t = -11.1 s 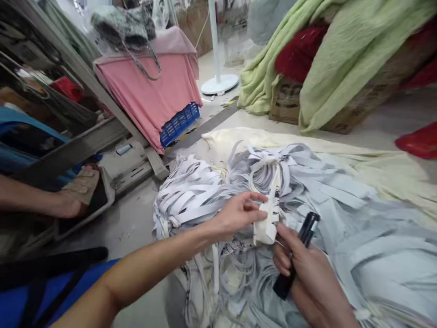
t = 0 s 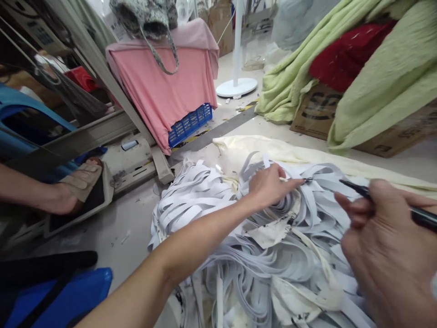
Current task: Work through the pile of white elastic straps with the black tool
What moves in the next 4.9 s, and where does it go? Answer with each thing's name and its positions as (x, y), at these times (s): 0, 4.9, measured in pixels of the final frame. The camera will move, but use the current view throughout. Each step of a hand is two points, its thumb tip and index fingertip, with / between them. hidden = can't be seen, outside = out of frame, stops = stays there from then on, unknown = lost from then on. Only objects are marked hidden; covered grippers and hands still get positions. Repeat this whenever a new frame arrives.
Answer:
tied bundle of white elastic straps: (300, 200) (279, 309)
left hand: (307, 180)/(284, 178) outside

